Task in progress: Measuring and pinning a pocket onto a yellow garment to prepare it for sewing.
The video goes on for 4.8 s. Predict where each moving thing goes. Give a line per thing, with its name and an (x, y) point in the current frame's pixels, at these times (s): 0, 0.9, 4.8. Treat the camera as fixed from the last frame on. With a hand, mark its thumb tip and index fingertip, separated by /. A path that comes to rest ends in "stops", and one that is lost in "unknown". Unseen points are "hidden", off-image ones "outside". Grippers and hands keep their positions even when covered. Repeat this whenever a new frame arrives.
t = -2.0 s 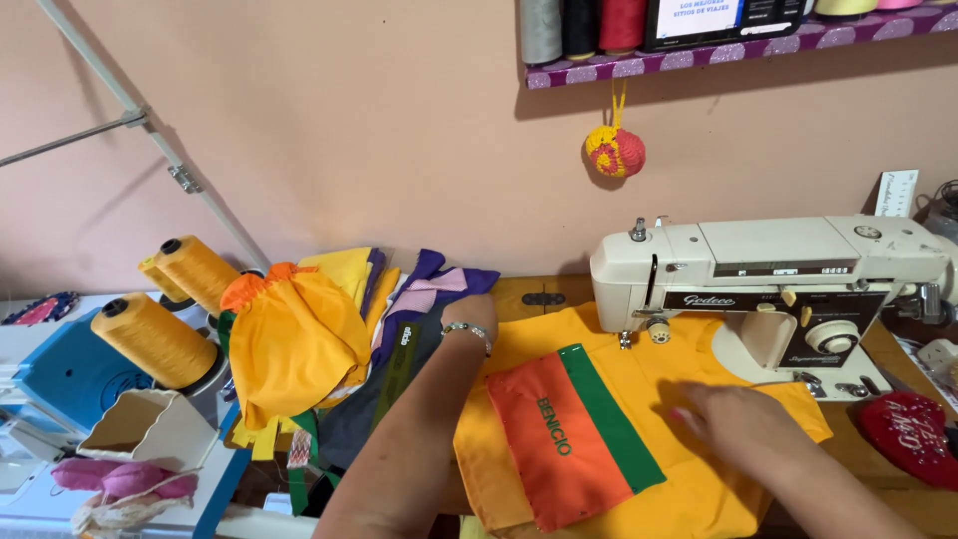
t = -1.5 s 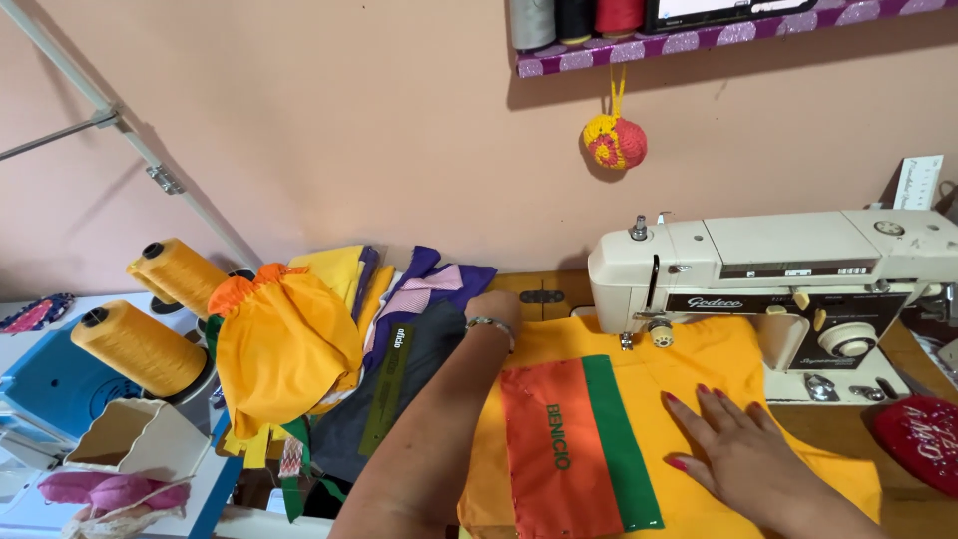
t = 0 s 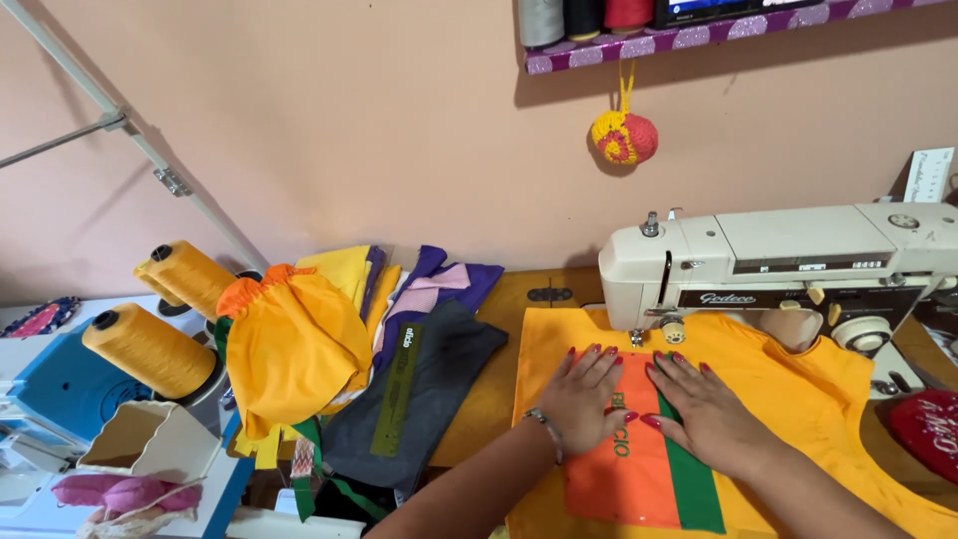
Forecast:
yellow garment with orange and green pocket: (718, 434) (721, 408) (707, 397)
left hand: (629, 411)/(619, 361) (644, 378)/(624, 333) unknown
right hand: (652, 422)/(648, 367) (685, 324)/(692, 334) unknown

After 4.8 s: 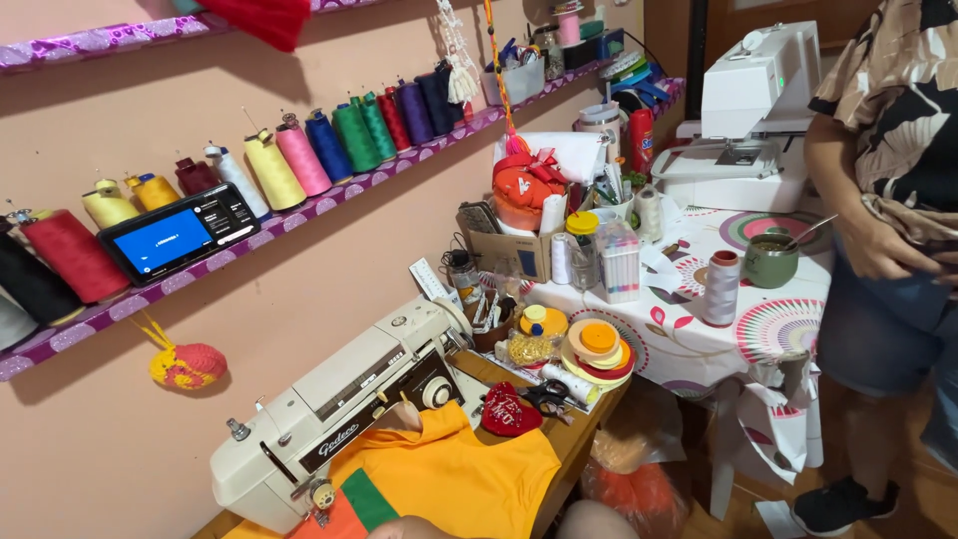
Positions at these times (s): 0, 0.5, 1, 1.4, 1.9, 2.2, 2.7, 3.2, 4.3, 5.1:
yellow garment with orange and green pocket: (412, 491) (412, 491) (412, 491) (412, 491) (412, 491) (409, 511) (415, 519) stops

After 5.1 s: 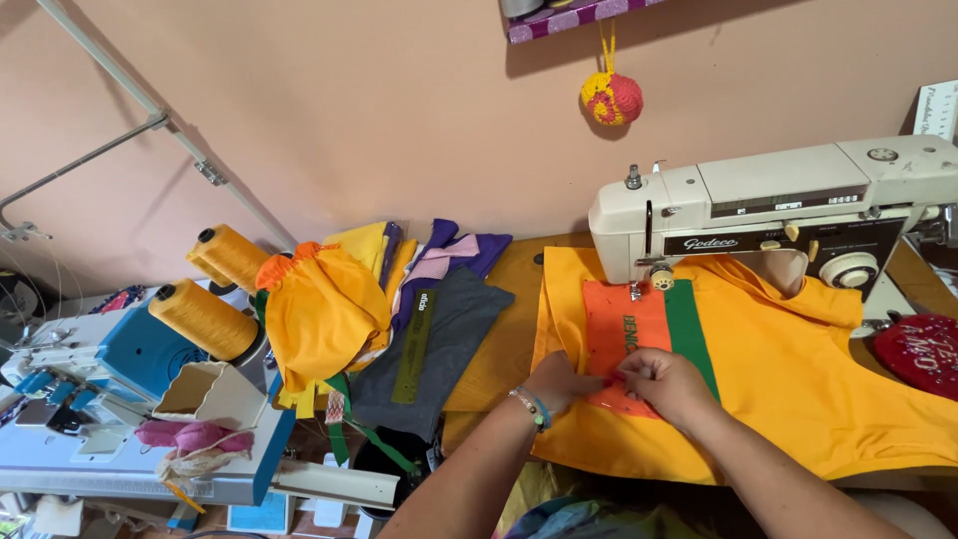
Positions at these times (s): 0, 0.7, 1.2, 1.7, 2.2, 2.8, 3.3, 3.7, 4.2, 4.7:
left hand: (603, 383)/(579, 375) (608, 385)/(584, 355) (601, 386)/(587, 352) (602, 390)/(593, 353) (603, 387)/(590, 356) (558, 374)/(529, 335) (621, 383)/(610, 339) stops
right hand: (621, 380)/(615, 374) (625, 377)/(625, 365) (632, 375)/(627, 369) (629, 375)/(627, 371) (630, 380)/(627, 379) (637, 382)/(627, 371) (634, 373)/(623, 367) (639, 364)/(631, 354) (679, 356)/(669, 328) (688, 278)/(676, 273)

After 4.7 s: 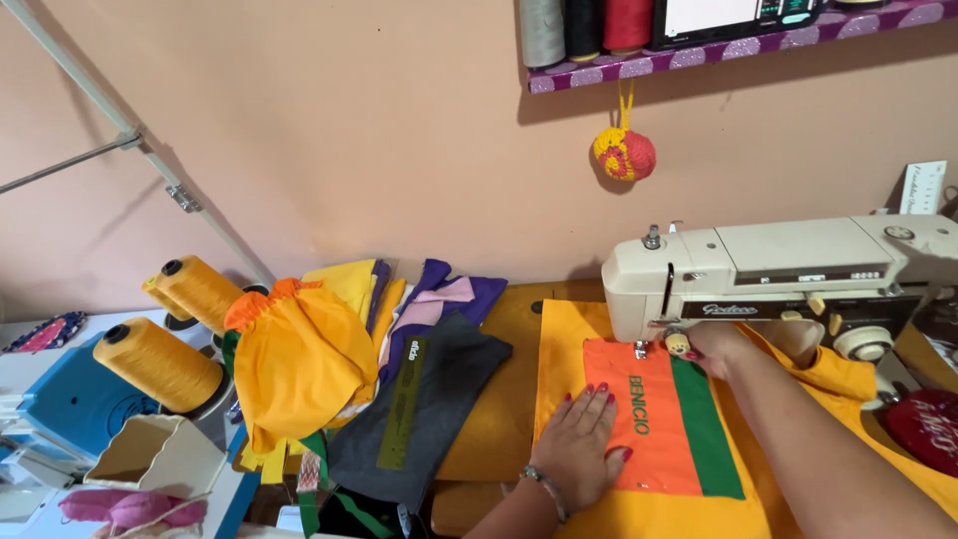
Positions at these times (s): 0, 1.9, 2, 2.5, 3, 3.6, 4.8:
yellow garment with orange and green pocket: (723, 427) (655, 467) (655, 469) (614, 446) (618, 439) (626, 433) (632, 435)
left hand: (627, 452)/(613, 401) (557, 532)/(553, 483) (539, 498)/(520, 468) (492, 358)/(477, 331) (518, 337)/(526, 319) (611, 383)/(597, 345) (604, 378)/(590, 338)
right hand: (679, 334)/(668, 328) (671, 382)/(670, 373) (678, 392)/(680, 398) (682, 401)/(701, 387) (693, 429)/(696, 398) (649, 390)/(658, 356) (699, 437)/(684, 437)

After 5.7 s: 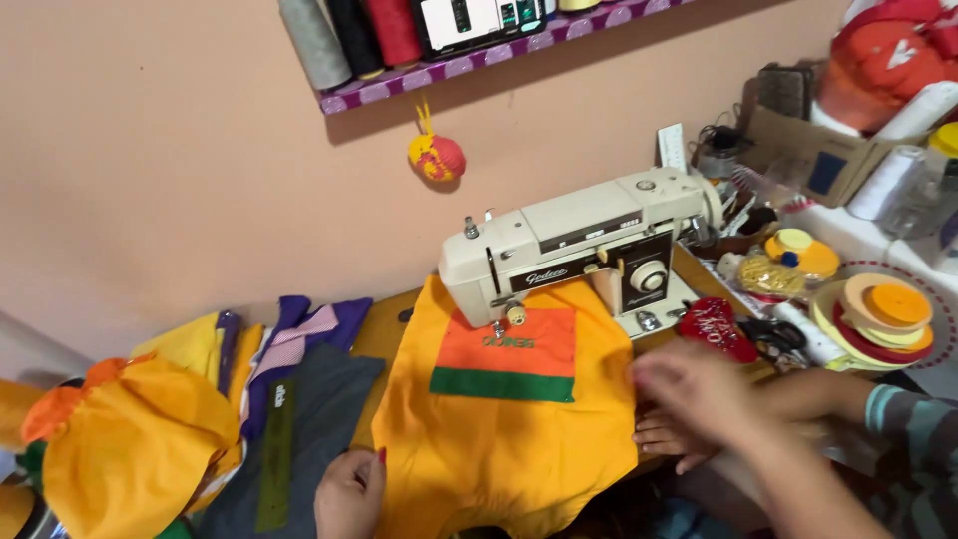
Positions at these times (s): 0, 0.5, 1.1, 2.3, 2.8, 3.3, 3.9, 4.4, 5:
yellow garment with orange and green pocket: (504, 412) (506, 408) (503, 407) (509, 409) (501, 405) (506, 397) (519, 384) stops
left hand: (380, 451)/(370, 487) (370, 447)/(355, 485) (370, 448)/(357, 485) (372, 444)/(373, 449) (389, 420)/(376, 438) (417, 389)/(430, 375) (433, 371)/(434, 362) (448, 369)/(458, 364) (460, 354)/(452, 362)
right hand: (640, 377)/(631, 371) (724, 352)/(716, 340) (724, 355)/(725, 346) (674, 455)/(649, 444) (560, 399)/(560, 404) (490, 369)/(494, 376) (476, 364)/(482, 371) stops

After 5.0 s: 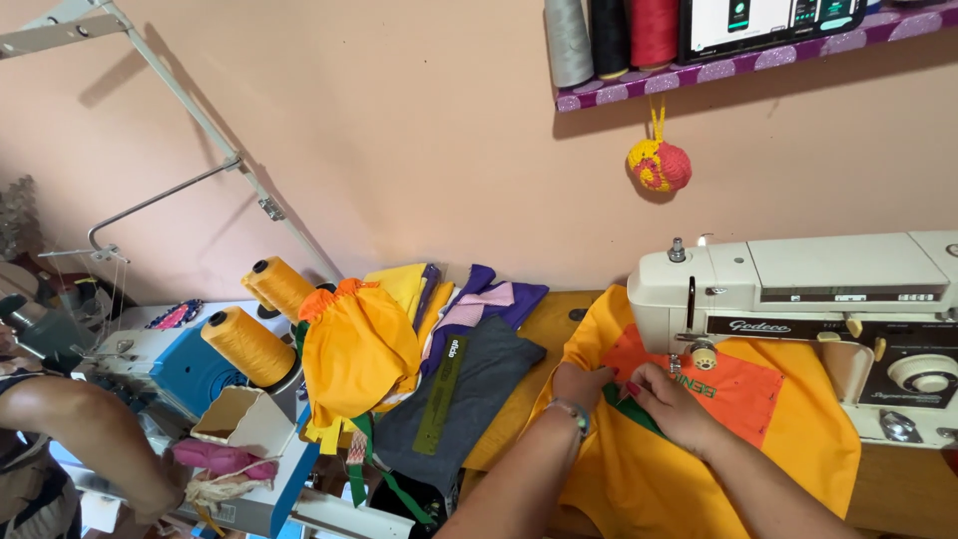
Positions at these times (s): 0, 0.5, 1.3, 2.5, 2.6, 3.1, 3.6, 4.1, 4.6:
right hand: (633, 384)/(638, 395) (634, 380)/(630, 393) (641, 369)/(641, 369) (632, 375)/(635, 370) (632, 375)/(633, 370) (635, 379)/(634, 380) (641, 379)/(640, 381) stops

